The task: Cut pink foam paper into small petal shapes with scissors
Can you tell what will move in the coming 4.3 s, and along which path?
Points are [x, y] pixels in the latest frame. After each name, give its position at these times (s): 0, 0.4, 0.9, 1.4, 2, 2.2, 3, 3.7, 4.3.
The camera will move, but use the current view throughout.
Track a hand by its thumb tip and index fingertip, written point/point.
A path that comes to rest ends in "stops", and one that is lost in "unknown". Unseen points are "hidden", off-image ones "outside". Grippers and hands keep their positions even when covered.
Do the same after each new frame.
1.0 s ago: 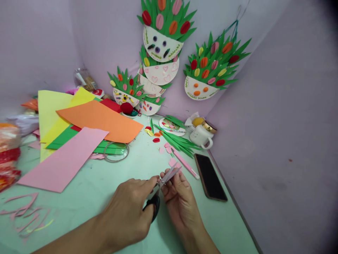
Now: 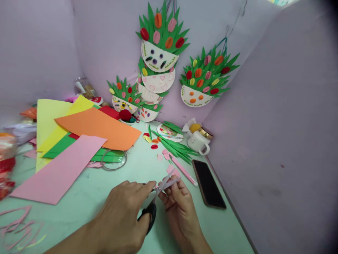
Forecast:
left hand: [144, 211]/[158, 187] [143, 210]/[158, 187] [143, 209]/[158, 189] [139, 207]/[156, 188] [139, 209]/[155, 189] [139, 210]/[155, 191] [138, 210]/[156, 189] [138, 208]/[155, 188] [136, 206]/[155, 186]

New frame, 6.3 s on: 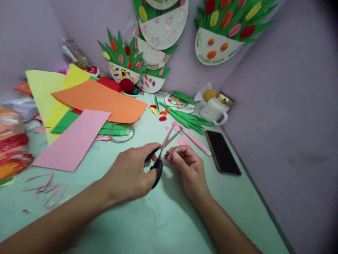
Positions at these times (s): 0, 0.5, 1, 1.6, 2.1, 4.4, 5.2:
black-handled scissors: [160, 154] [164, 164] [162, 161] [161, 160] [159, 160] [138, 149] [138, 149]
narrow pink foam petal: [170, 156] [173, 156] [173, 156] [173, 156] [174, 157] [165, 161] [174, 167]
narrow pink foam petal: hidden hidden hidden hidden hidden [164, 162] [169, 158]
left hand: [158, 164]/[162, 157] [154, 174]/[167, 152] [150, 173]/[167, 156] [147, 171]/[165, 156] [142, 169]/[160, 157] [165, 165]/[158, 173] [165, 182]/[164, 190]
right hand: [173, 152]/[173, 155] [182, 153]/[183, 153] [181, 153]/[180, 154] [180, 155]/[179, 155] [179, 154]/[177, 156] [167, 163]/[163, 158] [179, 159]/[179, 163]

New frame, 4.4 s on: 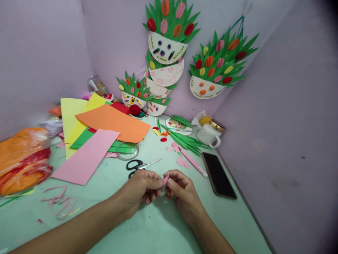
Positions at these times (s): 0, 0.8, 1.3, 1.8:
narrow pink foam petal: [166, 181] [174, 188] [170, 188] [170, 188]
oval pink foam petal: [180, 162] [180, 162] [180, 162] [180, 173]
left hand: [166, 183]/[160, 191] [165, 202]/[164, 210] unknown
right hand: [168, 181]/[164, 177] [178, 180]/[178, 184] [183, 162]/[181, 162] [181, 168]/[182, 172]

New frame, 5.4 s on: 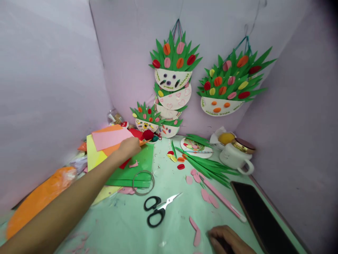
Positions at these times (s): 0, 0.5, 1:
black-handled scissors: [161, 207] [161, 207] [171, 194]

